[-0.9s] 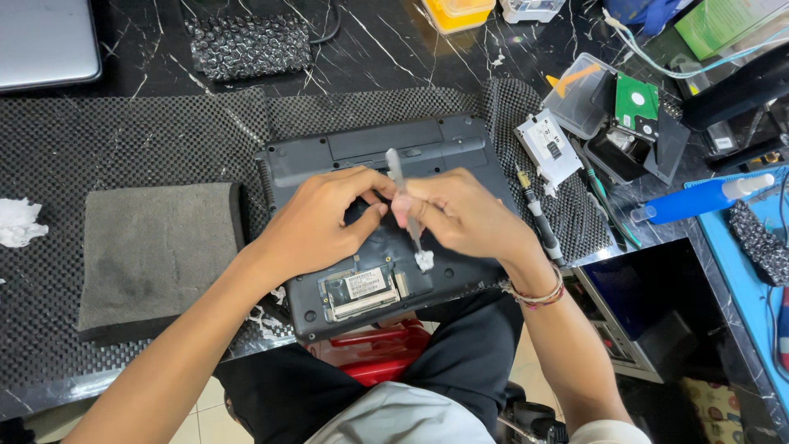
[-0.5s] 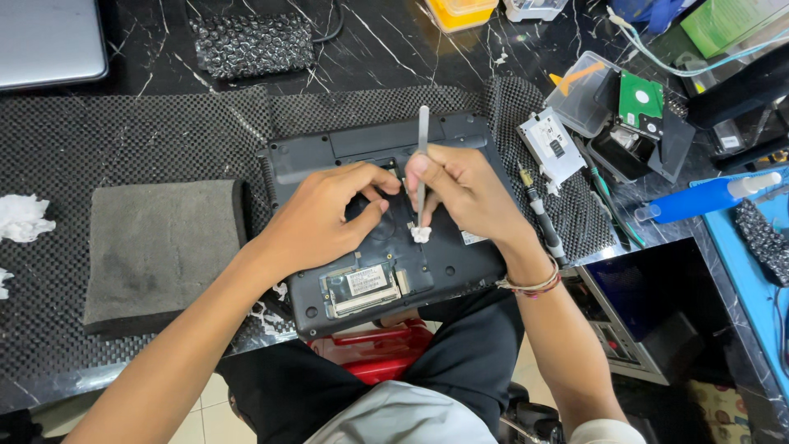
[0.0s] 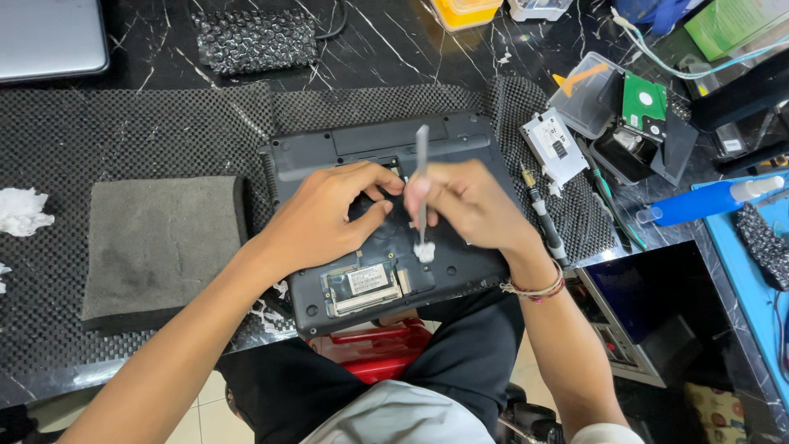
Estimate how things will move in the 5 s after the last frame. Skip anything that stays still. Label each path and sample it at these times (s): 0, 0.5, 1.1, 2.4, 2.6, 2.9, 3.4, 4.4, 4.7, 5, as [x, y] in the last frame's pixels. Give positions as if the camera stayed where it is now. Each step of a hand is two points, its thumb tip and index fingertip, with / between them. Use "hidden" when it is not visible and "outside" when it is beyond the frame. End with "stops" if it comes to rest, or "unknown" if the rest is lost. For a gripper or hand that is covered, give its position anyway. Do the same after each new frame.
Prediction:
metal tweezers: [422, 187] [408, 210] [418, 184] [412, 216] [413, 220] [449, 197] [464, 205] [468, 203] stops
small white tissue wad: [424, 253] [429, 268] [426, 248] [436, 275] [436, 282] [419, 260] [408, 250] [408, 247] [413, 244] [412, 238]
left hand: [384, 205]/[400, 192] [390, 211]/[399, 200] [389, 211]/[400, 199] [391, 208]/[399, 200] [389, 210]/[400, 201] [409, 246]/[405, 227] [405, 253]/[402, 248] [401, 238]/[407, 238] [412, 246]/[416, 244] [408, 241]/[410, 241]
right hand: [412, 177]/[411, 214] [397, 206]/[405, 238] [408, 177]/[412, 214] [404, 212]/[417, 245] [405, 220]/[415, 249] [448, 190]/[429, 212] [463, 198]/[445, 207] [466, 195]/[448, 199] [471, 189]/[453, 199] [474, 188]/[457, 195]

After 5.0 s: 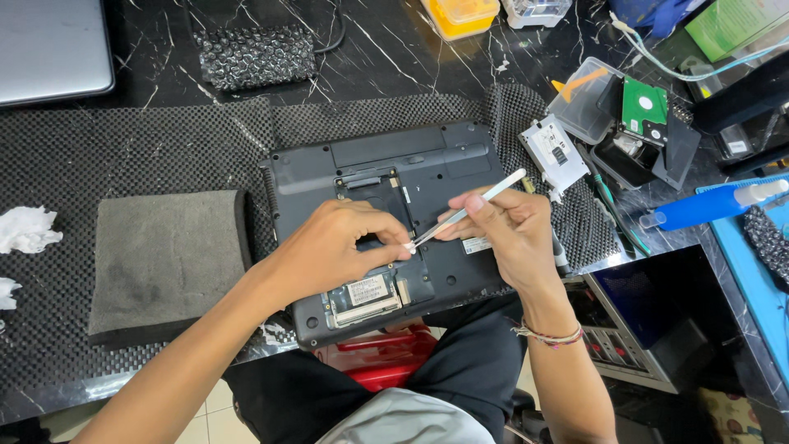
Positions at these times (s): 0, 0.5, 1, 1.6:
metal tweezers: [469, 208] [471, 209] [472, 215] [437, 237]
small white tissue wad: [409, 248] [411, 250] [421, 276] [420, 298]
left hand: [405, 251]/[407, 251] [407, 256]/[403, 254] [417, 266]/[410, 248] [410, 241]/[411, 238]
right hand: [470, 197]/[453, 204] [474, 198]/[454, 204] [465, 208]/[448, 222] [425, 242]/[413, 257]

